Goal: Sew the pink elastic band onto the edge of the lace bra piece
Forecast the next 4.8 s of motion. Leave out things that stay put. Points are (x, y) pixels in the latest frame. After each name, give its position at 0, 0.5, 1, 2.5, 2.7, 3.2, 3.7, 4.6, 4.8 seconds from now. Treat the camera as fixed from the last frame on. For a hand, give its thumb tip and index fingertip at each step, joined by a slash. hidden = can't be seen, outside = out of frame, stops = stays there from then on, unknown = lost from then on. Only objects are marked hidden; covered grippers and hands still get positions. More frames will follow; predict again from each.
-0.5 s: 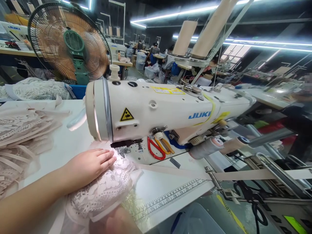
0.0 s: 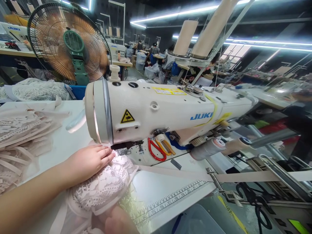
pale pink lace bra piece: (103, 185) (106, 184) (92, 202) (85, 197) (84, 195) (81, 191) (77, 187) (61, 203) (72, 200)
left hand: (105, 157)/(115, 157) (110, 161)/(113, 159) (100, 198)/(102, 207) (107, 187)/(120, 181) (106, 185)/(120, 181) (105, 166)/(118, 167) (105, 153)/(115, 154) (101, 164)/(98, 169) (104, 154)/(95, 162)

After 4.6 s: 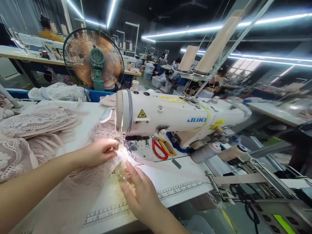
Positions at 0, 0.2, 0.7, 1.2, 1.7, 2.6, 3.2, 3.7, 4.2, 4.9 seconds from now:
pale pink lace bra piece: (87, 174) (94, 174) (110, 174) (112, 170) (113, 169) (114, 166) (116, 165) (116, 160) (118, 160) (115, 155)
left hand: (116, 152)/(112, 156) (119, 144)/(112, 149) (115, 154)/(116, 157) (121, 149)/(120, 154) (120, 147)/(119, 151) (110, 176)/(116, 156) (105, 161)/(109, 140) (107, 148)/(109, 137) (107, 135)/(110, 128) (121, 190)/(129, 184)
right hand: (122, 187)/(122, 165) (103, 197)/(104, 181) (130, 175)/(124, 168) (133, 170)/(129, 169) (133, 172)/(129, 169) (140, 182)/(130, 173) (139, 178)/(126, 153) (141, 182)/(126, 156) (145, 186)/(130, 169) (152, 191)/(141, 190)

